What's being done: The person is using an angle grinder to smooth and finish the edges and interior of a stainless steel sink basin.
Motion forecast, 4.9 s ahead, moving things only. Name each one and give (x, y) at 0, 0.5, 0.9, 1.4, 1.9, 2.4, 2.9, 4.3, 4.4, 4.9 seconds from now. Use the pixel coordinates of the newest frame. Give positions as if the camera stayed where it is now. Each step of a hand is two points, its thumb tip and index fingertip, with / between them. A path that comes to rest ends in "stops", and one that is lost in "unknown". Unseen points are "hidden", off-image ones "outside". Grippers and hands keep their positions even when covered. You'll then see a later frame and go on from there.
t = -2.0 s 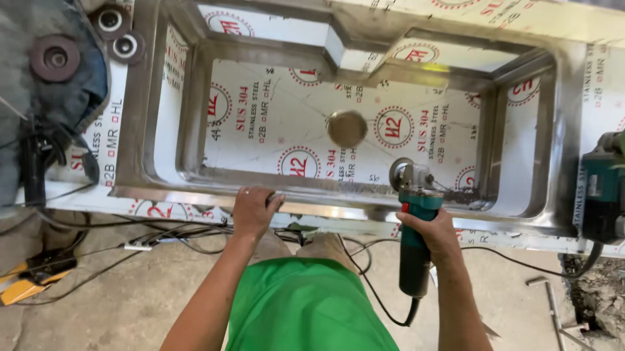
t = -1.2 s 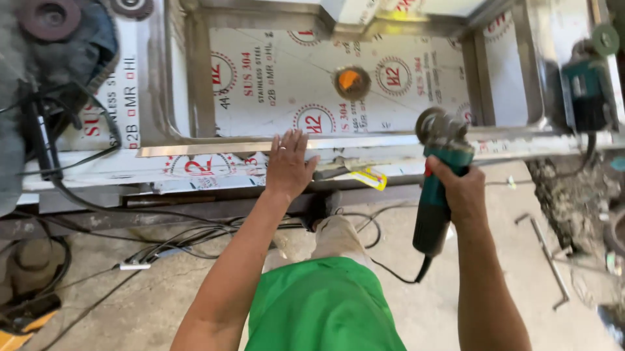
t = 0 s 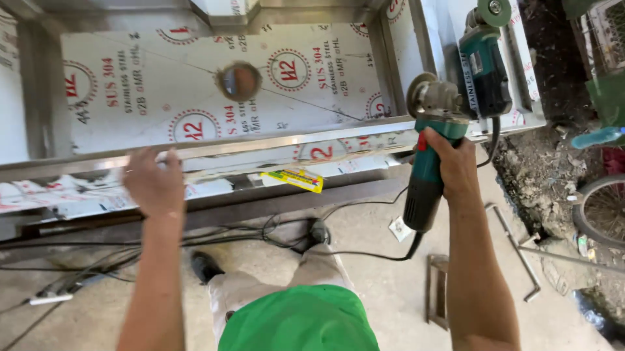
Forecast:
teal angle grinder with brown flap disc: (432, 152) (463, 141) (478, 133) (473, 137) (477, 135) (465, 140) (432, 144) (464, 139) (463, 139) (454, 140)
left hand: (179, 153)/(165, 149) (457, 127)/(450, 140) (344, 136)/(328, 117) (474, 120)/(463, 140) (473, 118)/(467, 137) (458, 124)/(453, 144) (421, 130)/(421, 146) (455, 127)/(451, 141) (458, 128)/(453, 144) (446, 128)/(444, 142)
right hand: (430, 131)/(426, 131) (441, 130)/(457, 125) (460, 121)/(470, 117) (453, 128)/(470, 122) (456, 129)/(471, 120) (444, 137)/(458, 128) (413, 143)/(426, 131) (444, 138)/(463, 124) (444, 139)/(464, 125) (434, 139)/(456, 125)

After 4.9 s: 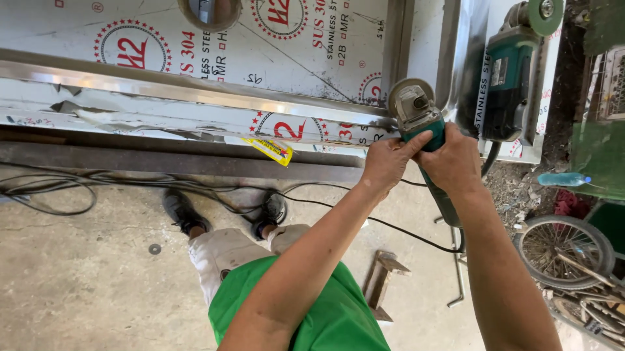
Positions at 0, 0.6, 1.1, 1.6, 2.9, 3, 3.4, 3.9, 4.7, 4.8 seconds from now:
teal angle grinder with brown flap disc: (432, 153) (382, 140) (328, 125) (264, 107) (269, 113) (250, 110) (172, 97) (115, 87) (268, 114) (263, 112)
left hand: (428, 137)/(420, 153) (371, 124)/(371, 141) (311, 109)/(314, 130) (240, 94)/(255, 118) (246, 97)/(260, 117) (222, 95)/(240, 115) (136, 78)/(166, 108) (47, 71)/(92, 86) (235, 82)/(252, 113) (230, 82)/(247, 112)
right hand: (411, 147)/(437, 137) (361, 138)/(388, 124) (303, 127)/(331, 107) (241, 114)/(269, 91) (248, 115)/(275, 94) (229, 114)/(256, 91) (151, 102)/(179, 76) (109, 93)/(133, 68) (245, 100)/(271, 92) (239, 100)/(267, 92)

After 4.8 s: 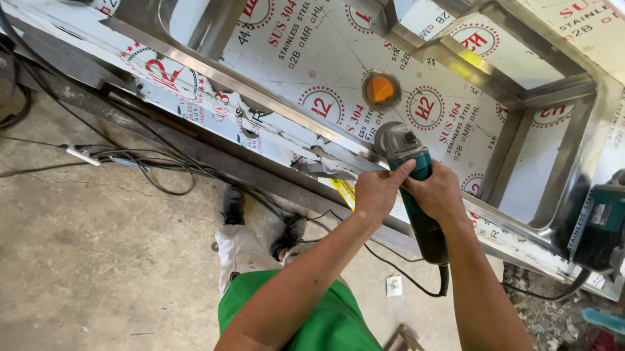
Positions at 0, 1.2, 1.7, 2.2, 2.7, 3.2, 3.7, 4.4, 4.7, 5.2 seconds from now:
teal angle grinder with brown flap disc: (417, 191) (286, 101) (237, 69) (231, 31) (347, 138) (326, 139) (238, 91) (181, 54) (188, 53) (183, 48)
left hand: (413, 165)/(403, 186) (266, 72)/(277, 97) (207, 39)/(224, 66) (166, 26)/(181, 54) (294, 117)/(288, 95) (320, 102)/(321, 127) (220, 48)/(235, 82) (154, 13)/(179, 47) (156, 10)/(181, 47) (152, 7)/(180, 44)
right hand: (399, 174)/(417, 175) (270, 94)/(297, 93) (219, 65)/(247, 64) (200, 11)/(226, 22) (345, 104)/(352, 112) (319, 117)/(339, 131) (228, 73)/(253, 86) (168, 41)/(198, 51) (177, 43)/(207, 54) (170, 38)/(201, 48)

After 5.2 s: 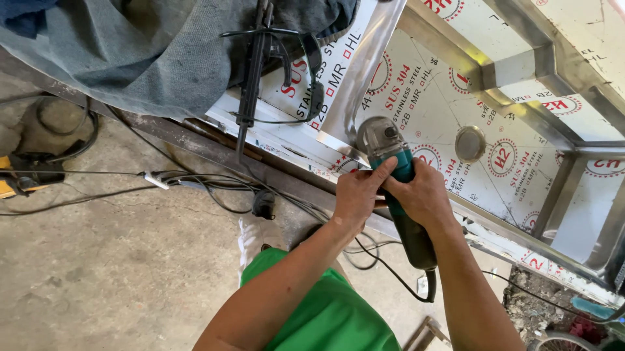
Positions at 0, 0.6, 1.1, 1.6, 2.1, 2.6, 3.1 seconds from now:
teal angle grinder with brown flap disc: (402, 191) (400, 189) (411, 203) (444, 281) outside outside (531, 325)
left hand: (391, 161)/(392, 181) (385, 155)/(387, 181) (405, 168)/(400, 192) (457, 254)/(434, 266) outside outside outside/(475, 331)
right hand: (383, 175)/(401, 177) (381, 171)/(396, 175) (395, 183)/(406, 188) (434, 259)/(437, 252) (486, 348)/(484, 336) outside (536, 342)/(511, 296)

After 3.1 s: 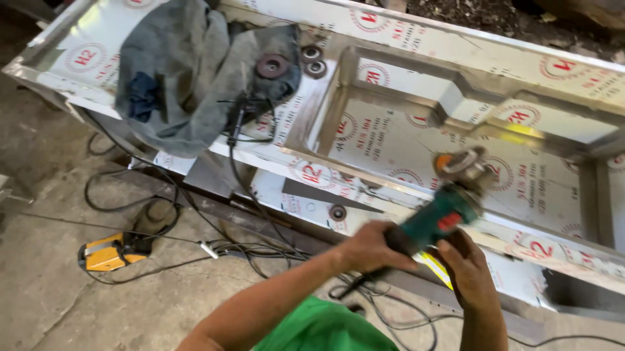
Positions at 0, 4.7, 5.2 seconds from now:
teal angle grinder with brown flap disc: (432, 219) hidden (567, 302)
right hand: (455, 240)/(440, 223) (411, 208)/(408, 208) (603, 305)/(557, 291)

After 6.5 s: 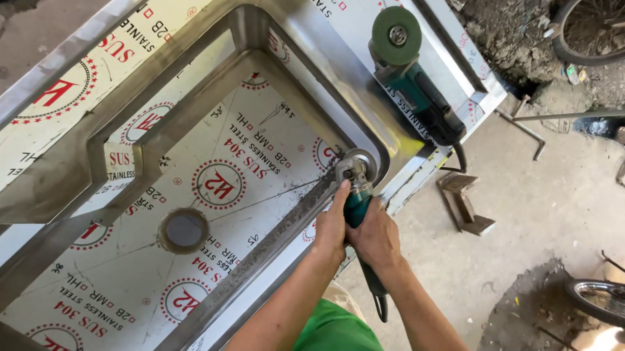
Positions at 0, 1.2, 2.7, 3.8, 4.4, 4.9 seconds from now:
teal angle grinder with brown flap disc: (365, 222) (375, 199) (373, 203) (348, 165) (316, 127) (393, 210)
left hand: (344, 185)/(356, 201) (352, 157)/(365, 170) (354, 158)/(369, 176) (323, 120)/(339, 141) (282, 77)/(305, 99) (361, 165)/(379, 188)
right hand: (341, 220)/(369, 206) (352, 193)/(382, 188) (355, 197)/(382, 193) (325, 158)/(356, 150) (294, 126)/(325, 110) (370, 194)/(397, 194)

